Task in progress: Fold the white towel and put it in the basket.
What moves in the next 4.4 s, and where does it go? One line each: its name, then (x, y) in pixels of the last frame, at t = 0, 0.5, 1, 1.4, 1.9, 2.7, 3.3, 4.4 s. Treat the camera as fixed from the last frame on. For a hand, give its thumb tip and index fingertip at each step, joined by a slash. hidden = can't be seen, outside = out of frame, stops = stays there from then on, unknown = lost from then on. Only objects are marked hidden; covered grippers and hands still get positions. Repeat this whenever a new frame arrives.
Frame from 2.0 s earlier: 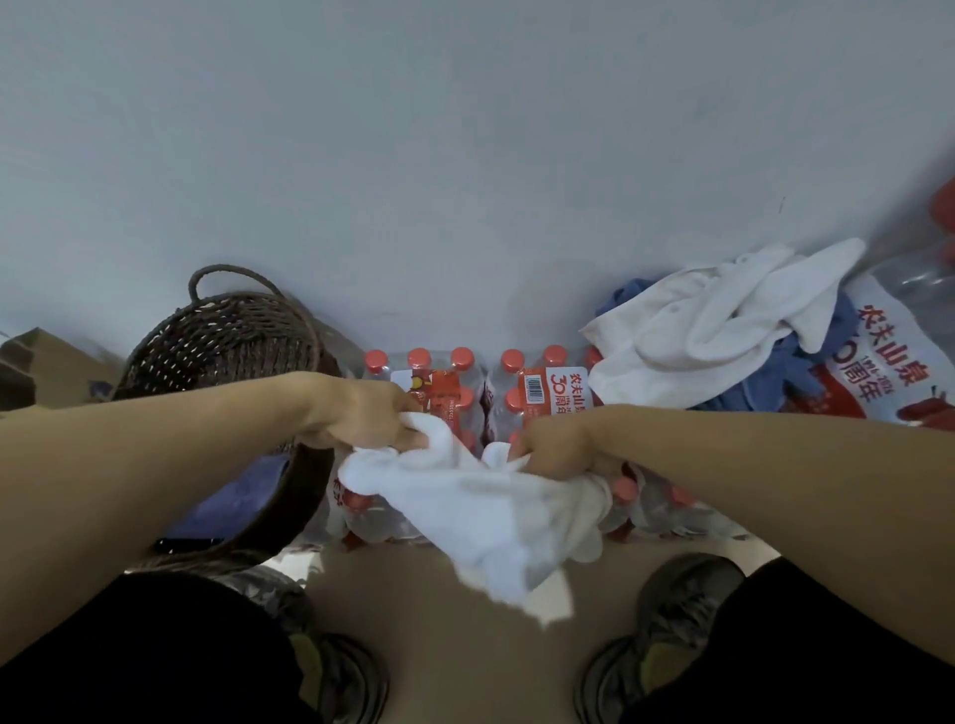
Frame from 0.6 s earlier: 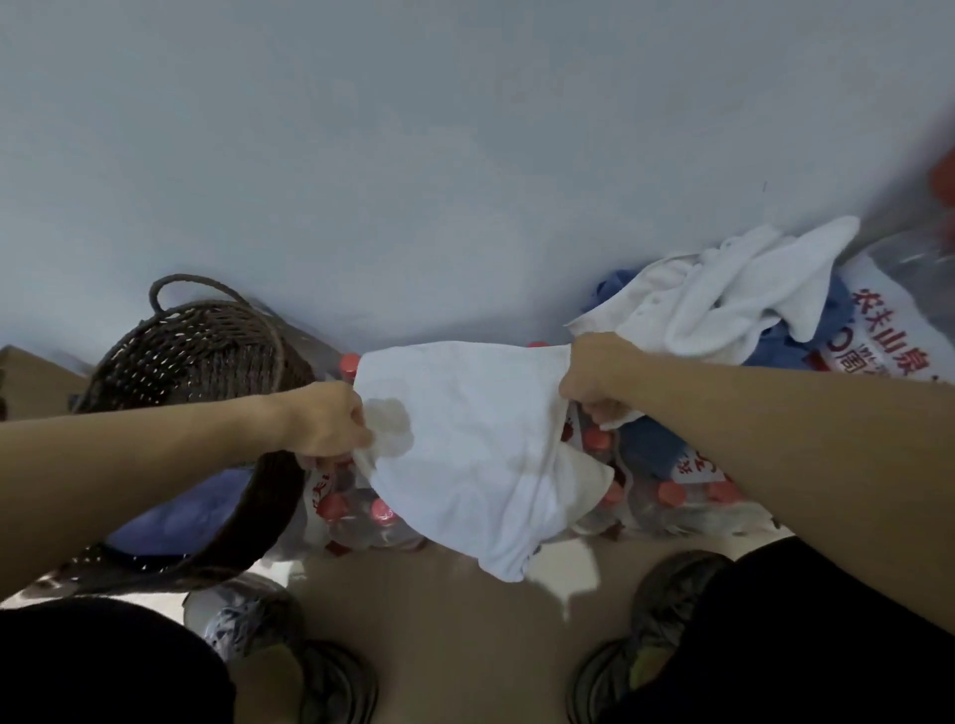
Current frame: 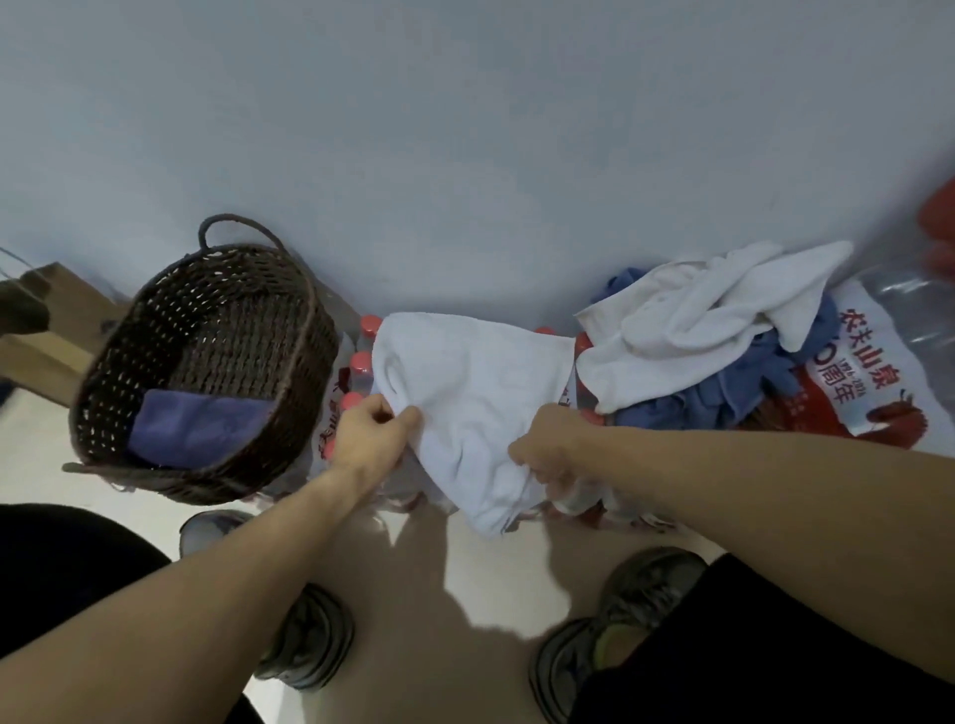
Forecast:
white towel: (470, 411) (467, 414) (471, 421) (465, 444) (457, 454) (469, 429) (462, 417) (458, 413)
left hand: (412, 416)/(399, 431) (393, 418)/(354, 431) (380, 399)/(376, 431) (412, 527)/(400, 518) (374, 547)/(359, 553) (395, 503)/(371, 514) (365, 349)/(371, 336) (490, 419)/(501, 370)
right hand: (520, 454)/(521, 465) (566, 430)/(580, 433) (547, 406)/(552, 385) (506, 421)/(512, 348) (512, 426)/(507, 351) (519, 424)/(511, 348) (509, 386)/(530, 353) (533, 378)/(555, 327)

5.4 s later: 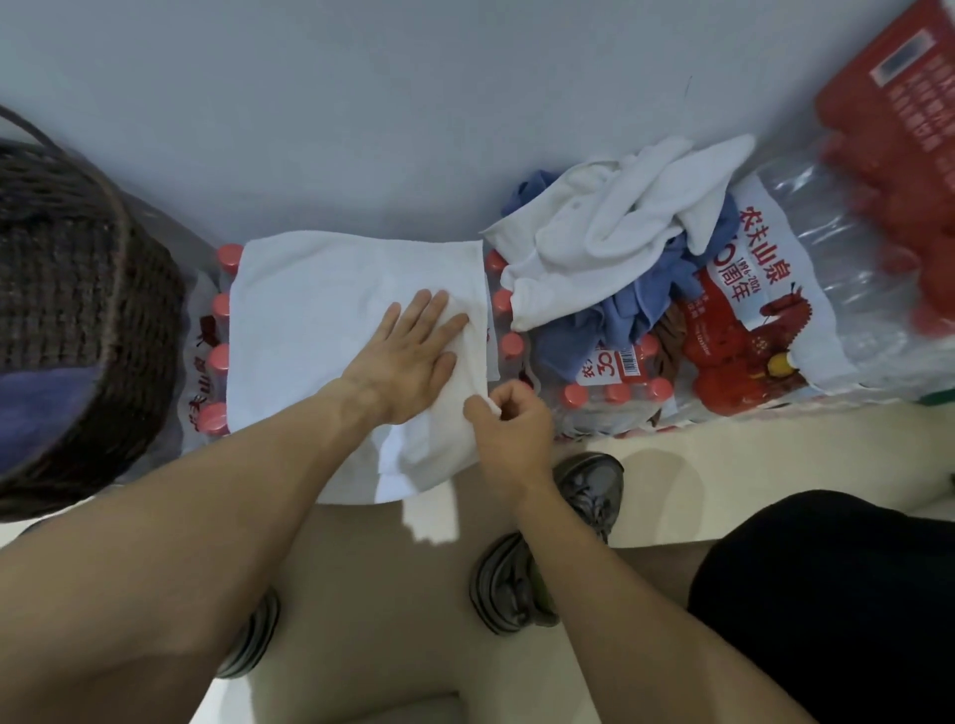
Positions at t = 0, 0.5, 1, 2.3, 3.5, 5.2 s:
white towel: (358, 358) (360, 357) (363, 358) (361, 398) (384, 369) (369, 354)
left hand: (451, 350)/(460, 307) (453, 354)/(461, 308) (464, 369)/(462, 309) (476, 388)/(424, 355) (471, 187)/(488, 267) (220, 307)/(223, 311)
right hand: (471, 407)/(492, 420) (500, 476)/(498, 489) (485, 447)/(480, 456) (422, 339)/(431, 354) (463, 206)/(444, 214) (506, 312)/(504, 330)

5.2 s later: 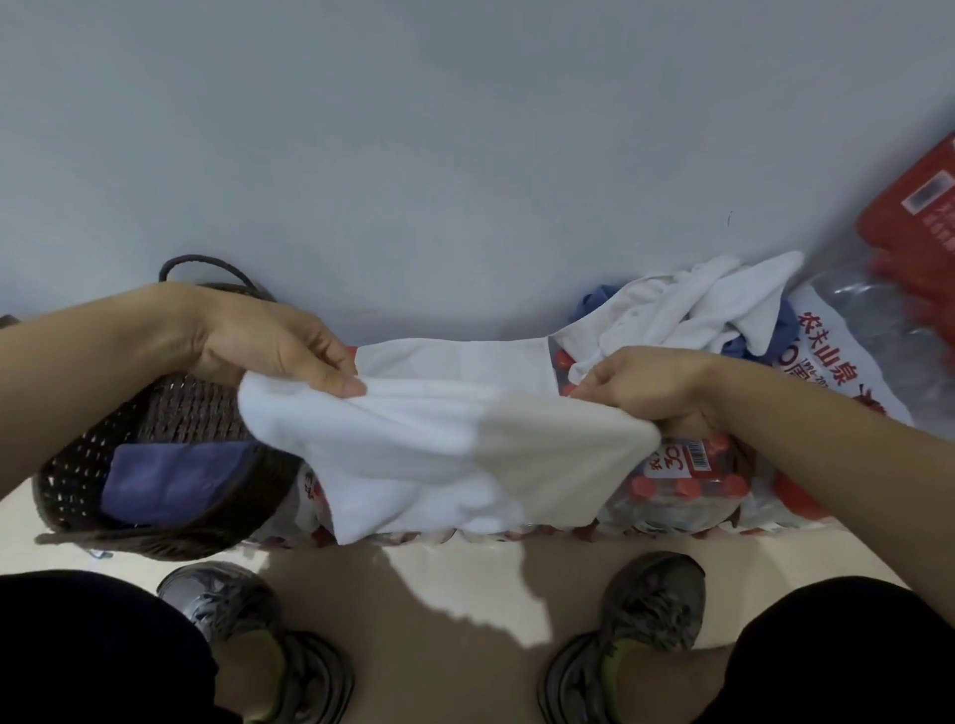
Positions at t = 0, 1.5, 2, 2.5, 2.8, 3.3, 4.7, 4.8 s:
left hand: (355, 403)/(352, 404) (364, 349)/(367, 347) (365, 372)/(362, 357) (397, 336)/(390, 326) (391, 354)/(387, 332) (394, 354)/(368, 329) (351, 525)/(340, 565) (344, 528)/(326, 556)
right hand: (569, 409)/(567, 424) (535, 345)/(545, 348) (533, 313)/(560, 335) (505, 320)/(503, 307) (381, 325)/(388, 322) (388, 350)/(391, 349) (378, 339)/(378, 342) (376, 335)/(375, 339)

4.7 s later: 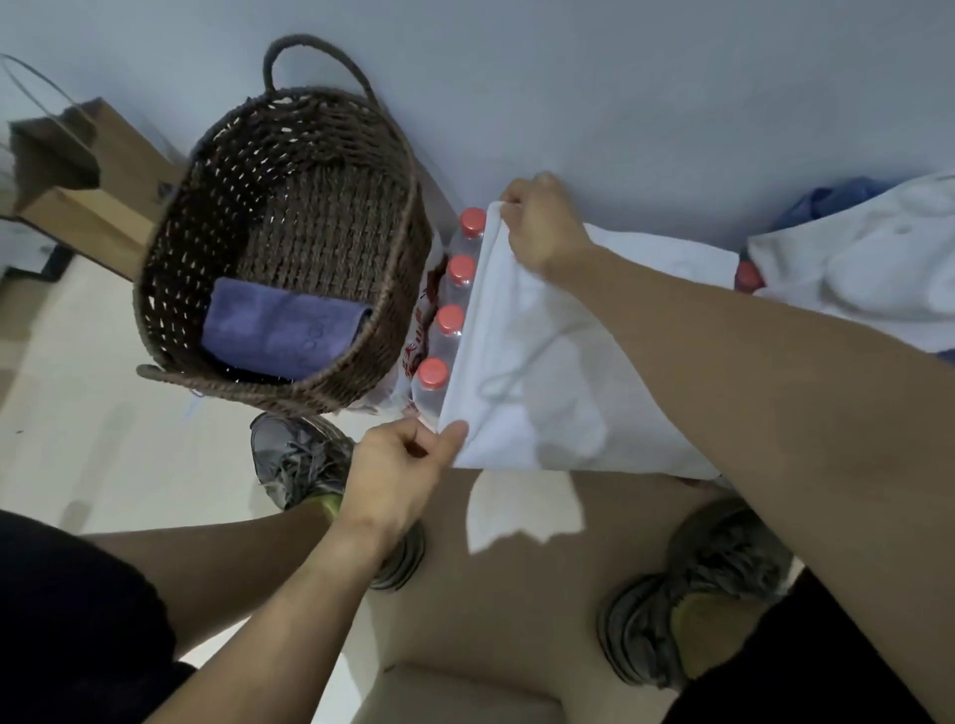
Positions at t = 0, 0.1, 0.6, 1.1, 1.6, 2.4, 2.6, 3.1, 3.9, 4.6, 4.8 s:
white towel: (575, 355) (573, 355) (583, 345) (585, 339) (579, 329) (586, 348) (592, 347) (601, 350) (604, 347) (589, 346) (590, 342)
left hand: (458, 422)/(441, 460) (450, 423)/(428, 447) (479, 420)/(456, 438) (560, 277)/(540, 226) (726, 316)/(715, 312) (714, 276)/(717, 250) (718, 280)/(713, 257) (743, 249)/(733, 245) (573, 353)/(540, 291) (546, 284)/(518, 225) (546, 274)/(522, 216)
right hand: (511, 204)/(507, 209) (510, 198)/(504, 204) (529, 199)/(537, 190) (721, 376)/(731, 399) (698, 449)/(707, 475) (694, 467)/(678, 495) (690, 477)/(693, 498) (681, 485)/(690, 505) (683, 332)/(682, 303) (631, 300)/(663, 249) (636, 288)/(664, 239)

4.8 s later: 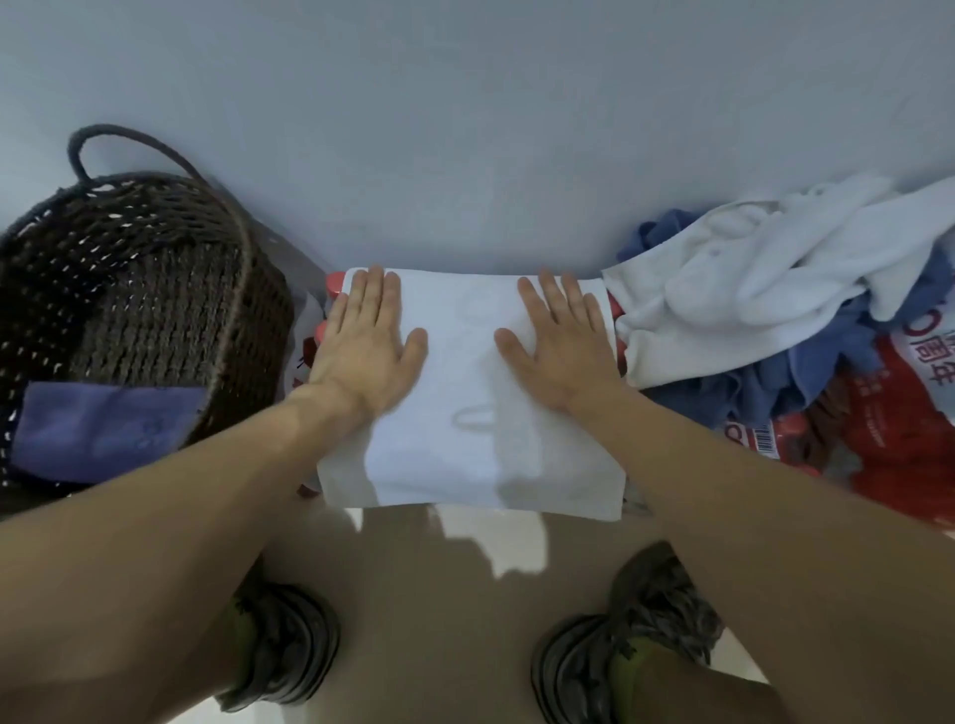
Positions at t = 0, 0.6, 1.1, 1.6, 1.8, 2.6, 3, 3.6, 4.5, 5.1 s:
white towel: (472, 388) (464, 392) (461, 396) (451, 396) (451, 386) (489, 424) (485, 416) (485, 406) (475, 411) (463, 409)
left hand: (415, 328)/(385, 274) (550, 471)/(555, 417) (599, 504)/(576, 424) (566, 356)/(552, 367) (559, 343)/(541, 338) (337, 469)/(334, 468) (357, 361)/(354, 367) (369, 351)/(358, 341) (379, 353)/(325, 356) (473, 279)/(455, 276)
right hand: (505, 330)/(527, 280) (577, 488)/(582, 495) (592, 413)/(593, 418) (548, 365)/(533, 320) (555, 324)/(563, 322) (680, 480)/(658, 471) (620, 366)/(614, 372) (617, 335)/(624, 355) (597, 381)/(598, 350) (444, 381)/(489, 378)

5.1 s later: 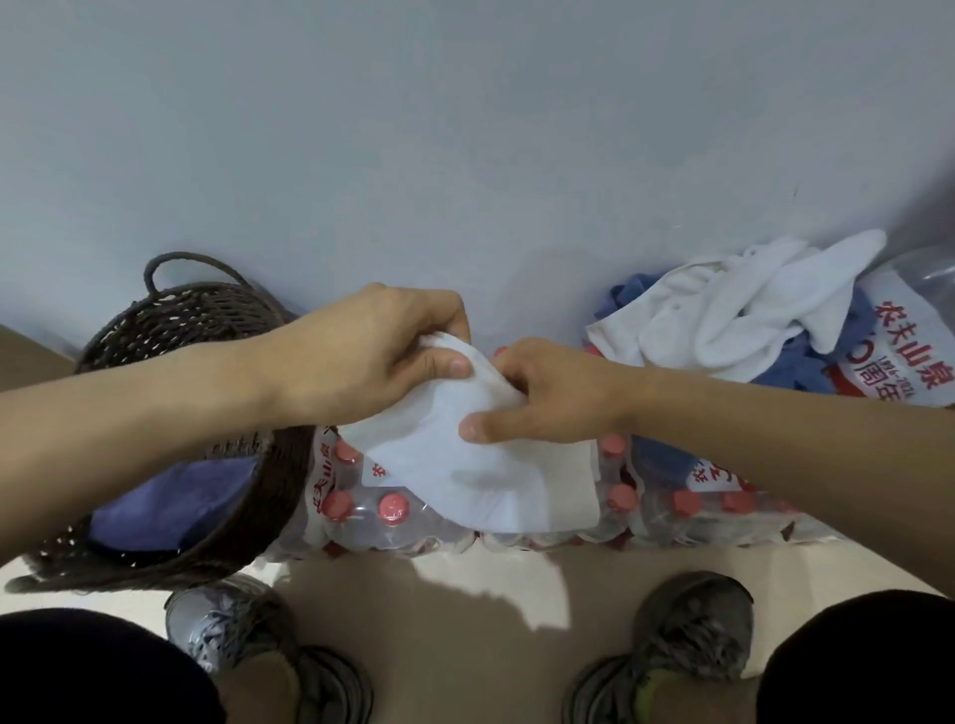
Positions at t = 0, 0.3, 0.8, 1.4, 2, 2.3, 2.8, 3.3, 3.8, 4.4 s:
white towel: (475, 455) (466, 444) (479, 480) (480, 477) (472, 475) (478, 469) (495, 465) (539, 449) (533, 454) (485, 461)
left hand: (474, 355)/(460, 353) (409, 307)/(387, 319) (385, 414)/(368, 424) (381, 421)/(369, 417) (378, 422)/(372, 415) (377, 418)/(366, 410) (506, 451)/(494, 411) (555, 462)/(535, 409) (482, 384)/(508, 406) (456, 439)/(459, 437)
right hand: (457, 435)/(493, 429) (578, 490)/(563, 469) (576, 438)/(580, 419) (590, 431)/(594, 427) (538, 436)/(550, 405) (552, 418)/(560, 405) (582, 439)/(581, 422) (639, 378)/(648, 366) (541, 381)/(558, 380) (498, 457)/(491, 424)

